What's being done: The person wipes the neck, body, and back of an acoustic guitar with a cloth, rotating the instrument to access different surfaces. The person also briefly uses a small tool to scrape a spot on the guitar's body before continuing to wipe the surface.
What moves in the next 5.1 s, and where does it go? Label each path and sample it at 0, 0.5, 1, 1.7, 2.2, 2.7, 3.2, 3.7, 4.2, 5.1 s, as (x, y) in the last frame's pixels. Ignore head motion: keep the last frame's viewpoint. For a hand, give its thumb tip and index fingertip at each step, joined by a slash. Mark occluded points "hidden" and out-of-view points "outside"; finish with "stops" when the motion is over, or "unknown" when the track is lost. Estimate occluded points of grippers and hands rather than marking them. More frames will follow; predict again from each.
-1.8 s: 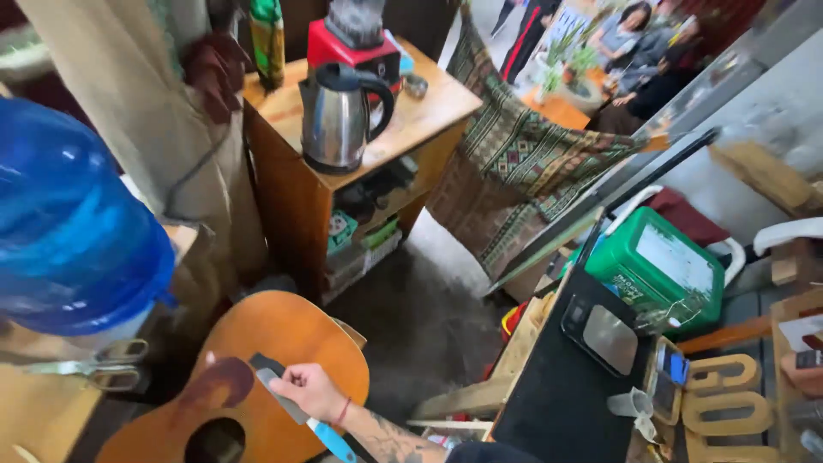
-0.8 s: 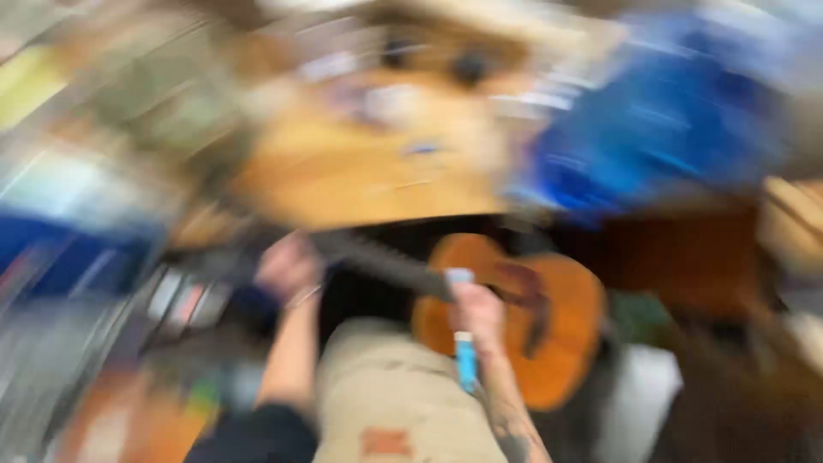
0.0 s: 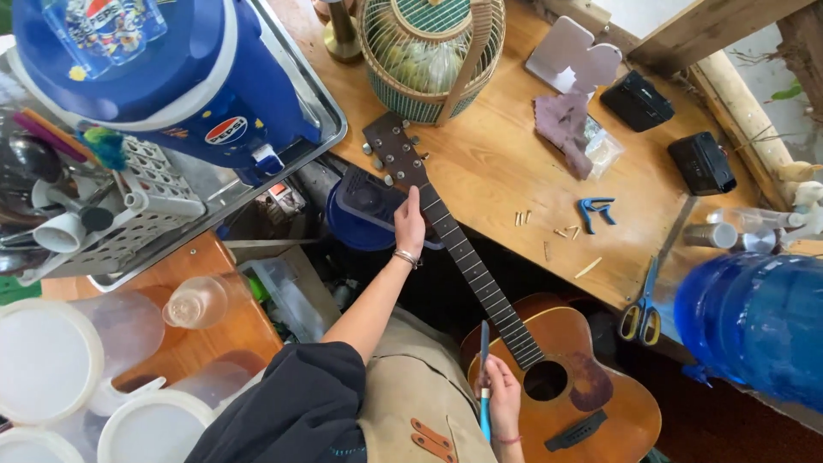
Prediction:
acoustic guitar: (540, 363) (514, 355) (562, 346) (535, 367) (533, 371) (565, 391) (547, 436) (568, 438) (570, 428) (555, 384)
blue-handled metal file: (485, 379) (502, 239) (492, 217) (499, 221) stops
pink and gray cloth: (562, 126) (562, 126) (562, 126) (562, 126) (562, 126) (562, 126) (562, 126) (562, 126) (562, 126) (581, 160)
left hand: (412, 190)/(425, 192) (416, 182)/(428, 184) (422, 177)/(428, 185) (427, 192)/(436, 196) (466, 225)/(451, 226) (445, 268)/(435, 283) (435, 290)/(429, 295) (442, 307)/(437, 312) (432, 270)/(443, 266) (409, 233)/(426, 257)
right hand: (489, 361)/(478, 357) (498, 245)/(500, 236) (499, 229)/(506, 221) outside/(615, 435) outside/(628, 451) outside outside outside (642, 461)/outside (592, 153)/(595, 156)

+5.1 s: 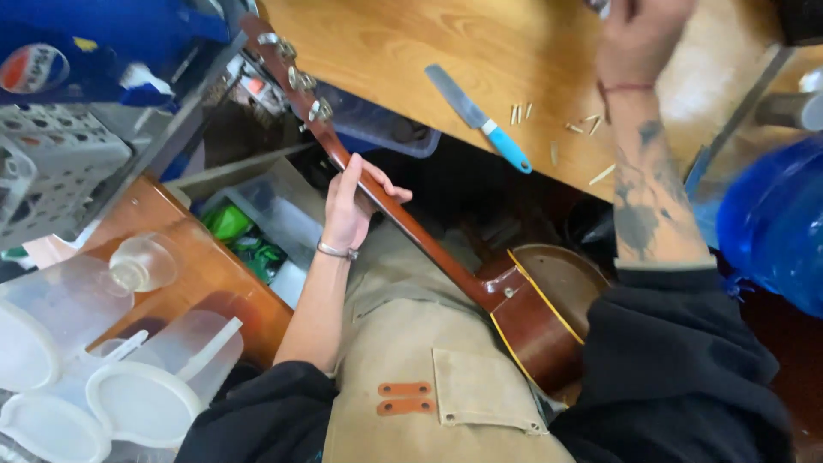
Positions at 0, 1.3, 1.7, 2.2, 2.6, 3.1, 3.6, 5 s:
acoustic guitar: (530, 322) (504, 412) (514, 423) (518, 435) (529, 441) (532, 428) (527, 430) (514, 441)
pink and gray cloth: (599, 8) (428, 306) (380, 281) (430, 319) (385, 291) (392, 290) (409, 292) (408, 316)
left hand: (354, 156)/(381, 182) (301, 187)/(343, 220) (301, 200)/(343, 235) (301, 203)/(342, 237) (307, 201)/(347, 237) (309, 192)/(351, 228) (313, 195)/(352, 229) (314, 196)/(355, 232)
right hand: outside (444, 308)/(447, 310) (392, 266)/(400, 277) (442, 310)/(448, 319) (399, 274)/(408, 288) (408, 278)/(410, 290) (426, 291)/(431, 286) (435, 308)/(438, 311)

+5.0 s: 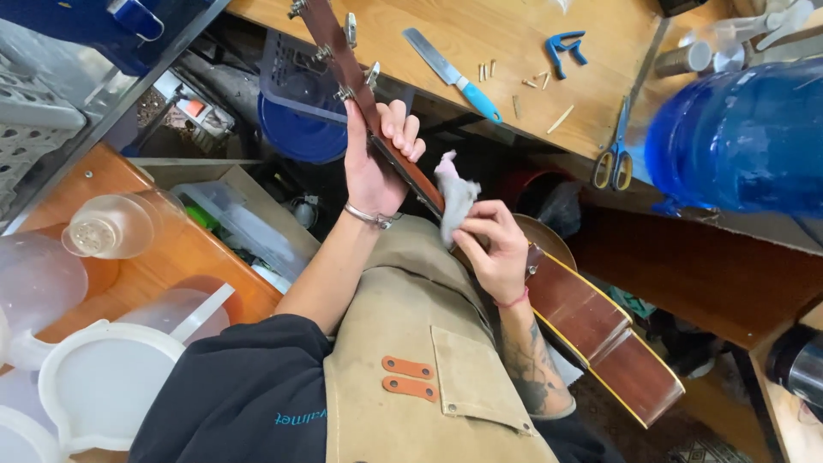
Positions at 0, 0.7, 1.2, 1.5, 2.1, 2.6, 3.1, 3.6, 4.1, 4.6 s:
acoustic guitar: (566, 302) (563, 296) (561, 296) (561, 305) (575, 318) (582, 323) (587, 329) (573, 309) (573, 303) (594, 318)
pink and gray cloth: (454, 197) (441, 186) (432, 175) (435, 174) (421, 146) (423, 125) (424, 120) (475, 230) (473, 233) (495, 244)
left hand: (344, 101)/(386, 137) (336, 102)/(377, 136) (343, 102)/(383, 132) (356, 107)/(397, 125) (372, 113)/(418, 132) (365, 112)/(428, 68) (371, 108)/(442, 70) (346, 112)/(398, 69) (321, 108)/(360, 70) (317, 99)/(358, 69)
right hand: (455, 228)/(459, 229) (437, 209)/(447, 206) (428, 198)/(438, 204) (429, 188)/(440, 194) (410, 153)/(420, 162) (414, 133)/(424, 149) (417, 127)/(430, 143) (476, 247)/(486, 249) (474, 250)/(483, 257) (499, 268)/(503, 274)

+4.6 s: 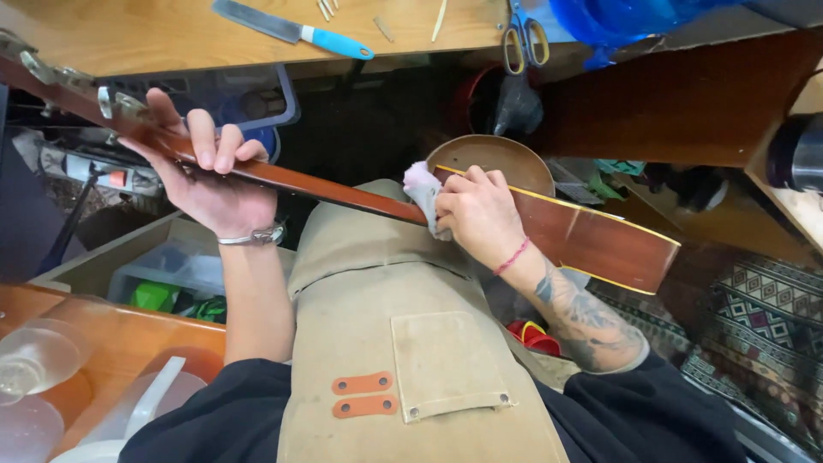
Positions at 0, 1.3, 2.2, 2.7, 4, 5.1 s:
acoustic guitar: (540, 228) (514, 218) (540, 227) (590, 243) (564, 213) (563, 214)
pink and gray cloth: (424, 193) (364, 191) (560, 323) (493, 292) (455, 227) (465, 213)
left hand: (135, 147)/(153, 94) (136, 144)/(157, 105) (146, 155)/(198, 133) (311, 193)/(316, 217) (278, 100)/(270, 126) (285, 97)/(275, 124)
right hand: (438, 215)/(446, 218) (371, 216)/(393, 210) (590, 322)/(581, 321) (513, 284)/(504, 261) (481, 225)/(488, 225) (473, 212)/(469, 217)

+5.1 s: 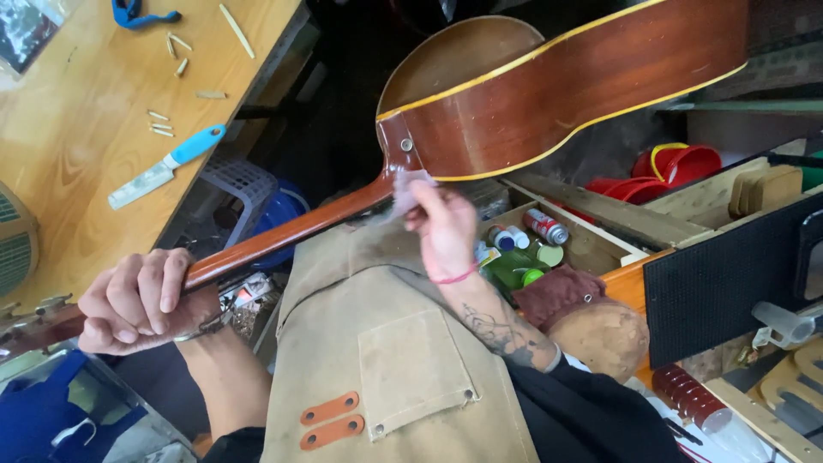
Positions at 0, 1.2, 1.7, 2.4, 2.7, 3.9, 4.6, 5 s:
acoustic guitar: (489, 126) (491, 122) (483, 127) (476, 129) (477, 129) (465, 129) (463, 126) (457, 132)
pink and gray cloth: (408, 193) (384, 208) (410, 194) (401, 196) (358, 213) (574, 151) (584, 67) (543, 83)
left hand: (106, 326)/(132, 337) (119, 326)/(140, 336) (116, 324)/(141, 337) (115, 325)/(142, 336) (112, 324)/(142, 335) (100, 307)/(132, 321) (105, 301)/(135, 311) (99, 292)/(132, 307)
right hand: (415, 185)/(414, 193) (390, 202)/(404, 218) (405, 196)/(416, 216) (395, 199)/(403, 219) (356, 214)/(374, 244) (581, 154)/(586, 156) (578, 97)/(570, 83) (529, 136)/(519, 75)

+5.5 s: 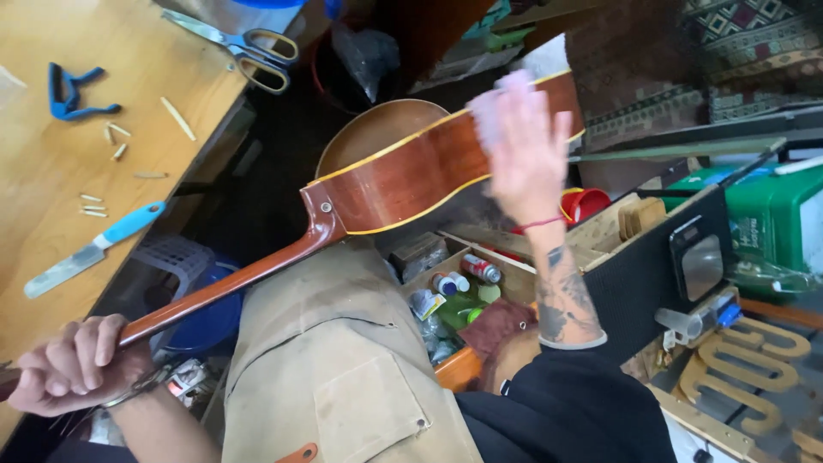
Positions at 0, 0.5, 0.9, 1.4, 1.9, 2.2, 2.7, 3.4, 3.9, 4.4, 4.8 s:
acoustic guitar: (392, 184) (390, 181) (382, 191) (308, 211) (302, 210) (300, 217) (270, 234) (248, 241) (257, 241) (259, 236) (248, 236)
pink and gray cloth: (502, 113) (511, 103) (435, 139) (385, 170) (381, 204) (375, 192) (339, 190) (324, 207) (317, 216) (327, 224) (333, 237)
left hand: (33, 375)/(67, 391) (33, 377)/(65, 394) (23, 385)/(62, 400) (32, 408)/(62, 428) (33, 398)/(60, 422) (44, 398)/(72, 422) (49, 404)/(75, 429) (48, 403)/(74, 432) (58, 395)/(81, 418) (55, 397)/(84, 421) (53, 398)/(81, 425)
right hand: (499, 140)/(507, 97) (502, 136)/(506, 87) (443, 176)/(438, 126) (330, 253)/(357, 166) (360, 267)/(352, 215) (373, 240)/(348, 192) (344, 230)/(323, 181) (321, 253)/(341, 176) (301, 260)/(339, 181) (313, 274)/(348, 195) (317, 284)/(350, 215)

